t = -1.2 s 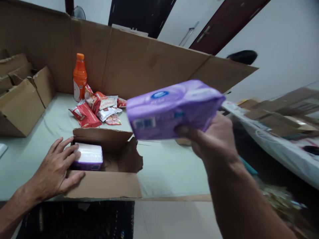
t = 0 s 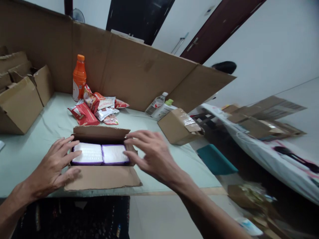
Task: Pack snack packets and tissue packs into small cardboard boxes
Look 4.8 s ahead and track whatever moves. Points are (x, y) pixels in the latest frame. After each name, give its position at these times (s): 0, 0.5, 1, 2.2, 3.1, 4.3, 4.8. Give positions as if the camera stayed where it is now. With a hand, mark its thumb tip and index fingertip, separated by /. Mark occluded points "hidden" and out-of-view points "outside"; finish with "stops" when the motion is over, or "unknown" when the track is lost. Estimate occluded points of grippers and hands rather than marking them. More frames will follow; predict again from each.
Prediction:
long cardboard box: (102, 159) (97, 157) (100, 156) (120, 156) hidden (200, 155) (200, 155)
small taped cardboard box: (17, 106) (17, 106) (17, 106) hidden hidden (15, 108) (44, 131)
left hand: (79, 169)/(83, 155) (42, 173)/(47, 148) (77, 176)/(80, 151) (87, 156)/(91, 137) (96, 161)/(98, 153) (2, 109)/(9, 107) (10, 141)/(16, 139)
right hand: (124, 151)/(124, 148) (131, 157)/(125, 156) (139, 157)/(133, 148) (145, 174)/(137, 153) unknown

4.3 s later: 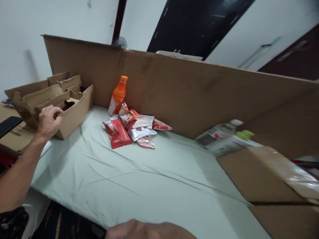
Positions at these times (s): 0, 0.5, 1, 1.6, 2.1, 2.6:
small taped cardboard box: (67, 114) (90, 143) (122, 171) (114, 169) (119, 171) (123, 176)
left hand: (60, 114)/(64, 113) (62, 144)/(65, 142) (75, 168)/(84, 175) (90, 179)/(88, 139) (94, 181)/(95, 147) (96, 185)/(94, 147)

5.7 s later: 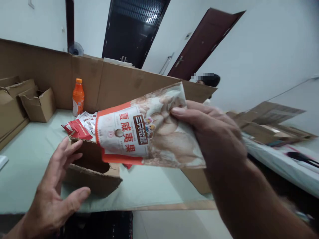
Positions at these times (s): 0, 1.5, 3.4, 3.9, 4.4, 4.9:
orange and white macadamia packet: (147, 129) (95, 144) (99, 167) stops
red snack packet with food picture: hidden hidden (167, 130) (96, 154) (83, 174) (93, 171)
left hand: (82, 182)/(65, 139) (68, 176)/(69, 175) unknown
right hand: (162, 113)/(153, 117) (113, 148)/(105, 153) (157, 142)/(164, 138) (119, 162)/(112, 162) (95, 181)/(93, 179) (113, 144)/(111, 148)

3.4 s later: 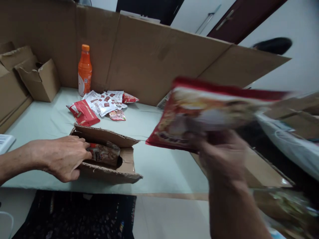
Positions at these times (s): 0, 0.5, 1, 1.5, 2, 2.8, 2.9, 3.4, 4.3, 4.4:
small taped cardboard box: hidden hidden (102, 160) (101, 156) (99, 155) (114, 148) (139, 142) (180, 117) (178, 121) (178, 121)
red snack packet with food picture: (204, 116) (102, 143) (88, 161) (98, 162) hidden hidden hidden hidden hidden hidden
right hand: (182, 132)/(192, 127) (129, 153)/(121, 152) (100, 168)/(98, 165) (122, 130)/(119, 134) (117, 174)/(113, 158) (136, 172)/(131, 150) (155, 156)/(157, 138) (185, 121)/(190, 119) (102, 127)/(103, 123) (88, 122)/(91, 118)

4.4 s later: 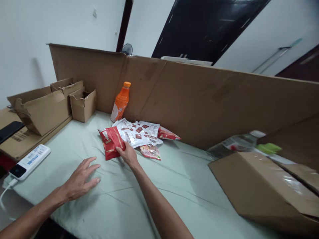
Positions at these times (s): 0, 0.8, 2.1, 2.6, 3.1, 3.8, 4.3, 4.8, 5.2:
small cardboard box with torn flaps: (84, 105) (84, 105) (89, 130) (110, 167) (119, 172) (133, 181) (129, 174) (125, 168) (122, 163)
red snack packet: (112, 142) (135, 123) stops
red snack packet: (168, 134) (168, 134) (168, 134) (168, 134) (168, 134) (168, 134) (168, 131) (197, 175) (195, 215)
left hand: (97, 179)/(101, 167) (85, 148)/(87, 140) (69, 135)/(67, 137) (77, 174)/(81, 155) (94, 185)/(98, 151) (100, 186)/(100, 153) unknown
right hand: (117, 147)/(120, 144) (141, 141)/(139, 138) (132, 156)/(131, 151) (138, 153)/(133, 153) (144, 168)/(140, 165) (159, 168)/(155, 169) (169, 135)/(172, 130) (203, 179)/(202, 184) (203, 216)/(197, 218)

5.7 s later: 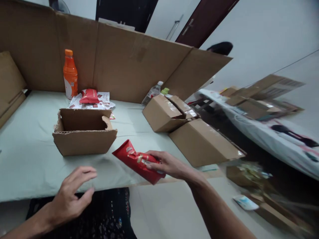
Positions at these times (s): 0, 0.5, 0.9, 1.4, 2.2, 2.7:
red snack packet: (140, 162) (123, 182) (119, 180) (157, 102) (79, 136) (84, 137)
left hand: (89, 184)/(98, 175) (110, 167)/(114, 169) (109, 168)/(112, 175) (68, 143)/(76, 135) (60, 145)/(64, 150) (61, 144)/(67, 148)
right hand: (143, 165)/(142, 162) (132, 187)/(125, 178) (124, 191)/(117, 173) (147, 122)/(148, 118) (88, 132)/(89, 135) (104, 105)/(102, 108)

